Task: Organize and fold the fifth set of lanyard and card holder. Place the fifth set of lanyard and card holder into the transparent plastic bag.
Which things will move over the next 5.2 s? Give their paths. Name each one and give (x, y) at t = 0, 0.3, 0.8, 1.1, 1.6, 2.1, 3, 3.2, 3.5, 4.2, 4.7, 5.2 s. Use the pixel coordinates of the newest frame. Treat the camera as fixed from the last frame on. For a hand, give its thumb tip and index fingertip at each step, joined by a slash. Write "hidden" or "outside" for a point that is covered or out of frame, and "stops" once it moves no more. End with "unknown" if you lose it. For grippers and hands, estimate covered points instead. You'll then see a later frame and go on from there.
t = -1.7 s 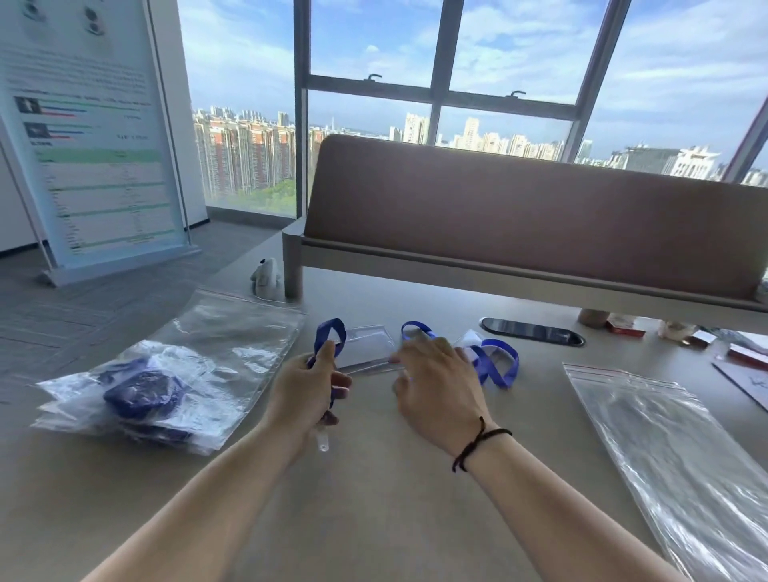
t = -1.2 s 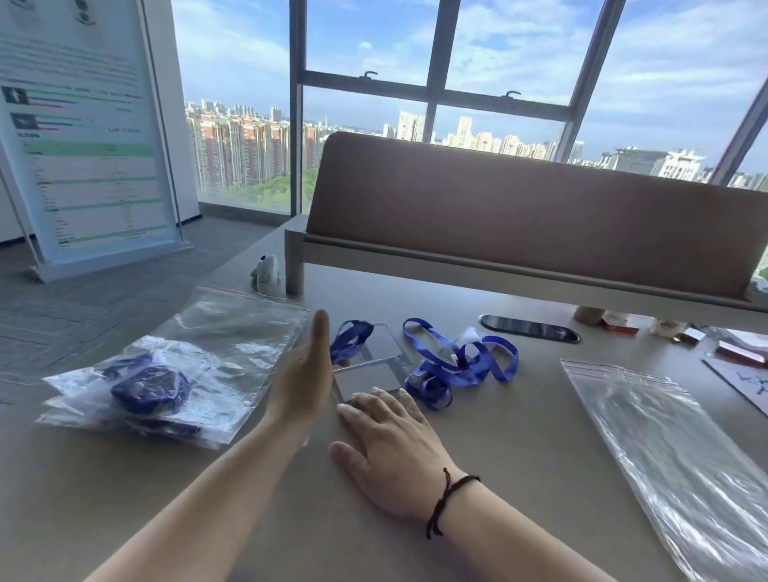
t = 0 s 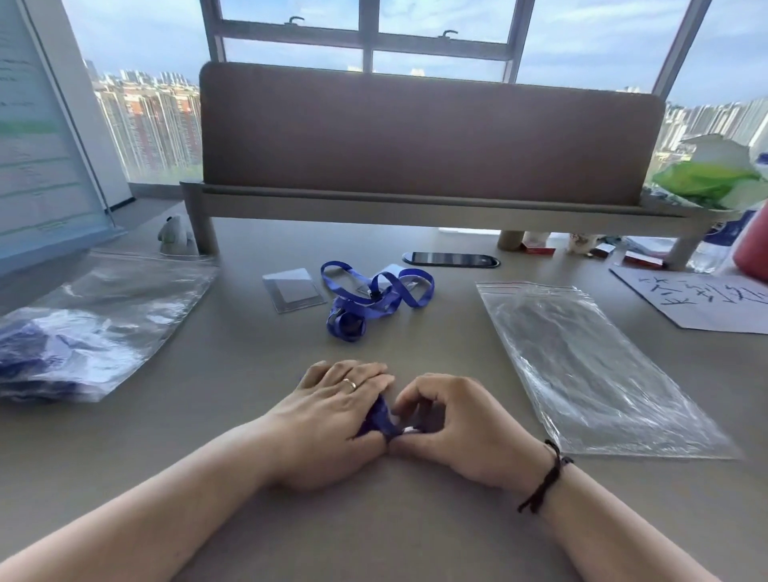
blue lanyard: (379, 416) (375, 415) (391, 426) (392, 424) (351, 399) (325, 414) (335, 416) stops
transparent zip bag: (588, 366) (588, 366) (588, 366) (588, 366) (588, 366) (588, 366) (580, 374) (574, 373) (572, 380) (495, 363) (466, 394) (469, 390)
left hand: (387, 424)/(398, 370) (405, 422)/(399, 359) (403, 411)/(391, 362) (392, 409)/(378, 373) (346, 340)/(350, 357) (354, 345)/(351, 359) (513, 344)/(510, 323) (510, 334)/(503, 330) (521, 279)/(479, 277) (434, 368)/(432, 376) (400, 378)/(391, 397) (378, 379)/(367, 399)
right hand: (388, 446)/(398, 421) (392, 431)/(412, 418) (407, 417)/(421, 405) (393, 464)/(406, 419) (372, 406)/(383, 401) (376, 392)/(376, 390) (524, 345)/(526, 350) (540, 338)/(533, 343) (543, 333)/(539, 338) (536, 377)/(534, 386) (409, 325)/(433, 358) (385, 372)/(400, 396)

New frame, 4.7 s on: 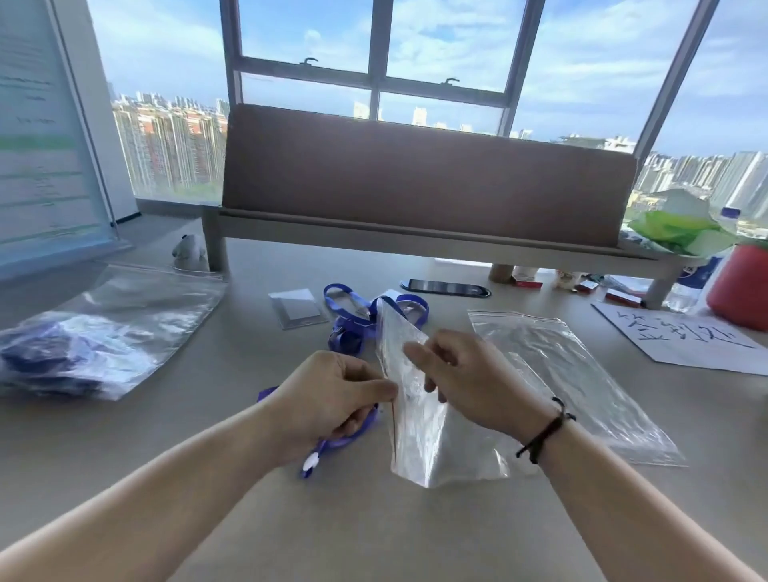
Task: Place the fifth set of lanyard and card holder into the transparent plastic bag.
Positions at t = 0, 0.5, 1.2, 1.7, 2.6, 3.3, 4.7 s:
blue lanyard: (336, 439) (336, 439) (336, 439) (333, 415) (347, 397) (338, 339) (349, 384)
clear card holder: hidden hidden hidden (323, 408) (349, 414) (343, 343) (349, 406)
transparent zip bag: (454, 414) (437, 406) (404, 401) (419, 402) (428, 387) (439, 382) (421, 374)
left hand: (394, 390)/(385, 407) (374, 391)/(363, 408) (358, 384)/(347, 394) (351, 446)/(344, 363) (360, 425)/(356, 366) (316, 363)/(338, 328) (302, 401)/(330, 376)
right hand: (404, 342)/(424, 373) (381, 385)/(393, 408) (379, 406)/(381, 375) (390, 394)/(382, 372) (382, 399)/(382, 382) (391, 385)/(392, 377) (377, 404)/(353, 367)

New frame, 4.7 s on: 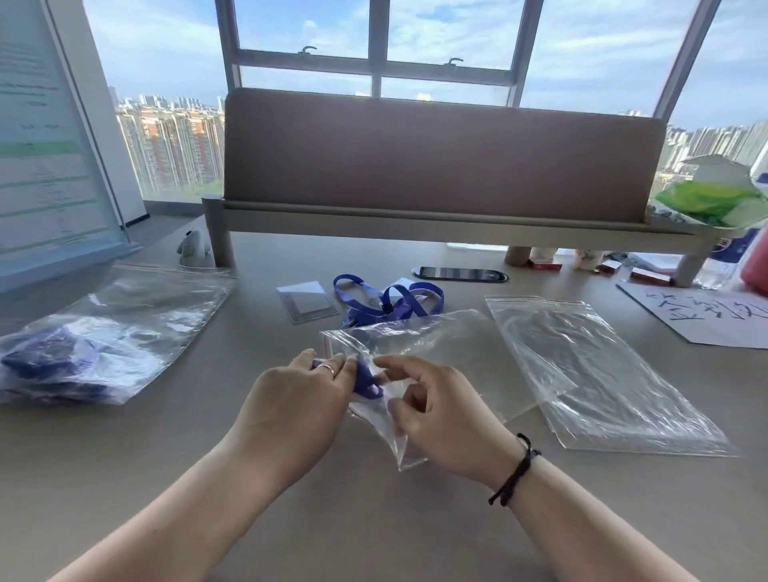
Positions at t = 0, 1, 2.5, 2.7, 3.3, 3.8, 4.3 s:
blue lanyard: (365, 379) (388, 374) (365, 433) (356, 453) (274, 501) (306, 452) (266, 446)
clear card holder: (366, 402) (383, 387) (374, 463) (372, 453) (301, 468) (321, 448) (288, 448)
transparent zip bag: (444, 366) (435, 377) (386, 438) (348, 420) (316, 305) (355, 323) (323, 382)
left hand: (316, 399)/(344, 371) (378, 361)/(361, 364) (274, 342)/(247, 354) (228, 287)/(198, 320) (119, 149)/(139, 120) (279, 355)/(293, 362) (236, 360)/(243, 380)
right hand: (395, 400)/(368, 360) (418, 362)/(410, 344) (353, 332)/(341, 325) (369, 292)/(374, 289) (400, 155)/(404, 158) (447, 167)/(454, 167) (392, 304)/(374, 288)

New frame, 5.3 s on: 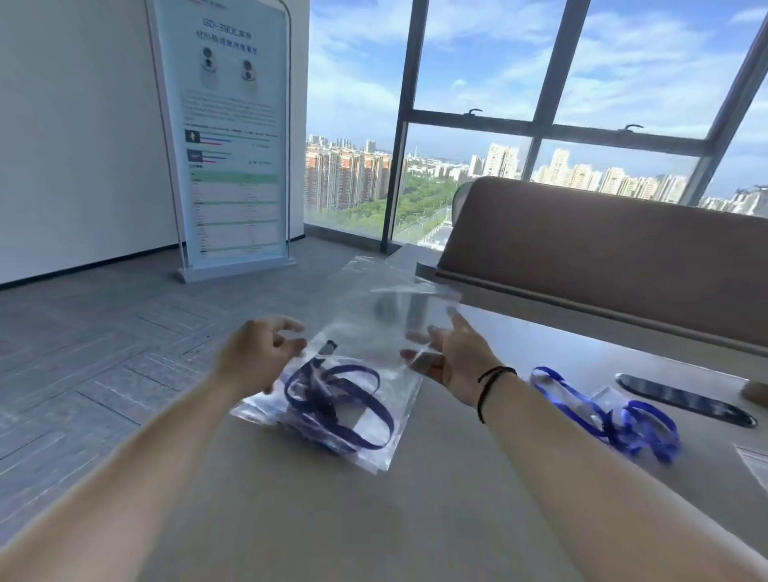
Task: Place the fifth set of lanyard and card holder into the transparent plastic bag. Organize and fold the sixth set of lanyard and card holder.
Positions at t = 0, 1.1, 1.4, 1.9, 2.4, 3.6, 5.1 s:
blue lanyard: (336, 402) (347, 420) stops
blue lanyard: (624, 437) (624, 437) (624, 437) (624, 437) (624, 437) (670, 394) (530, 550)
clear card holder: (507, 389) (507, 389) (507, 389) (507, 389) (507, 389) (507, 389) (548, 446)
transparent zip bag: (354, 360) (352, 377) stops
left hand: (306, 339)/(302, 324) (340, 379)/(338, 373) (420, 379)/(413, 370) (673, 483)/(668, 478) (764, 560)/(750, 520) (683, 358)/(689, 372) outside/(542, 471)
right hand: (431, 333)/(446, 309) (352, 374)/(349, 359) (417, 392)/(399, 378) (720, 505)/(707, 493) outside (651, 490)/(660, 429) (574, 505)/(565, 477)

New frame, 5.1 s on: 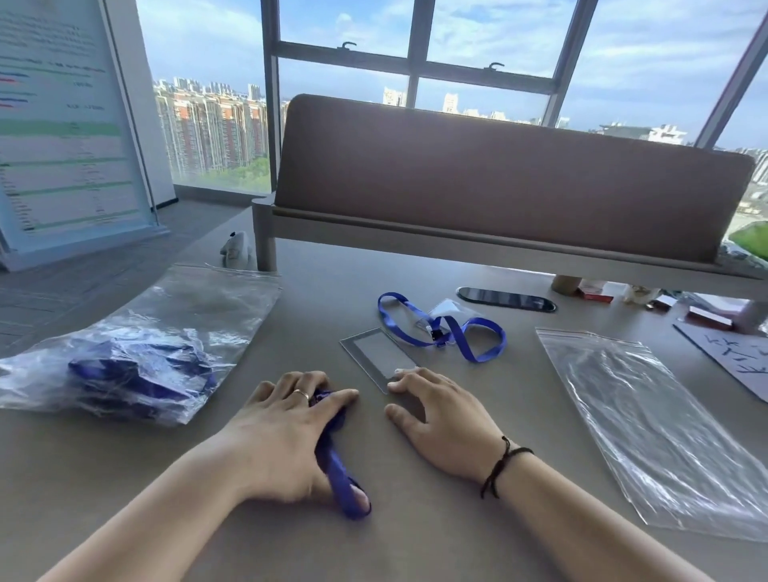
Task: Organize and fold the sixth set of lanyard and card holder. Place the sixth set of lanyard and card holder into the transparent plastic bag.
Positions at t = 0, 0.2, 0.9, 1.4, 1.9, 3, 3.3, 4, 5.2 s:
blue lanyard: (336, 454) (361, 467) (421, 471) (433, 466) (437, 474) (398, 469) (388, 468) stops
clear card holder: (382, 360) (426, 414) (448, 512) (447, 517) (452, 516) hidden hidden hidden (411, 528)
transparent zip bag: (654, 426) (654, 426) (654, 426) (654, 426) (654, 426) (663, 433) (613, 457) (595, 468) (576, 466)
left hand: (372, 514)/(360, 382) (373, 466)/(382, 413) (425, 497)/(461, 463) (447, 478)/(457, 421) (447, 486)/(469, 445) (607, 373)/(568, 395) (530, 356)/(529, 352) (602, 526)/(593, 497) (505, 450)/(501, 432)
right hand: (388, 404)/(387, 382) (456, 477)/(457, 470) (463, 542)/(462, 537) (466, 540)/(470, 524) (476, 498)/(483, 492) (630, 402)/(617, 408) (591, 432)/(589, 445) (533, 438)/(599, 492) (501, 478)/(496, 446)

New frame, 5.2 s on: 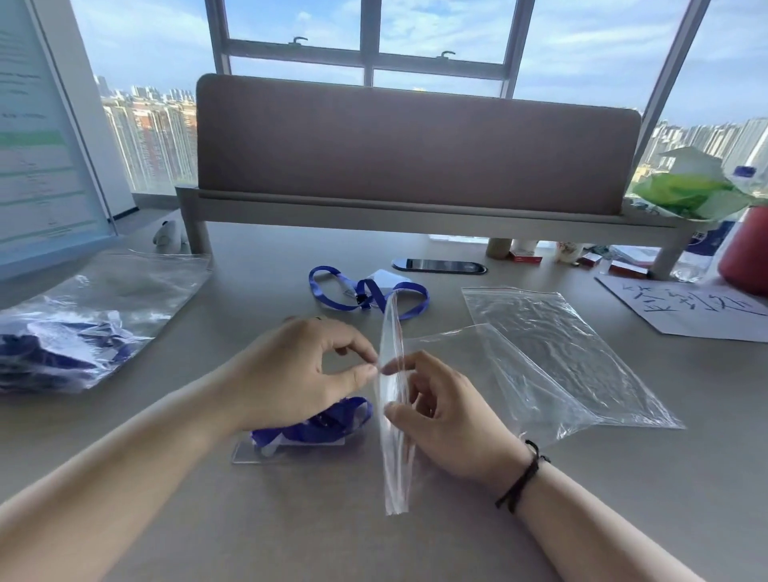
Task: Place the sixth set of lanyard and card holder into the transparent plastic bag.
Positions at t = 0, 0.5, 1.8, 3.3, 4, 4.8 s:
blue lanyard: (314, 425) (329, 414) (324, 392) (340, 376) (347, 407) (338, 411)
clear card holder: (288, 446) (323, 441) (276, 433) (311, 398) (326, 422) (295, 433)
transparent zip bag: (474, 396) (445, 389) (403, 364) (363, 379) (357, 398) (281, 406)
left hand: (378, 372)/(380, 360) (314, 447)/(336, 381) (305, 393)/(324, 372) (303, 367)/(306, 332) (299, 360)/(306, 334) (269, 340)/(297, 292)
right hand: (388, 404)/(383, 375) (361, 416)/(368, 391) (358, 388)/(355, 382) (331, 385)/(322, 357) (307, 398)/(305, 387) (297, 278)/(297, 305)

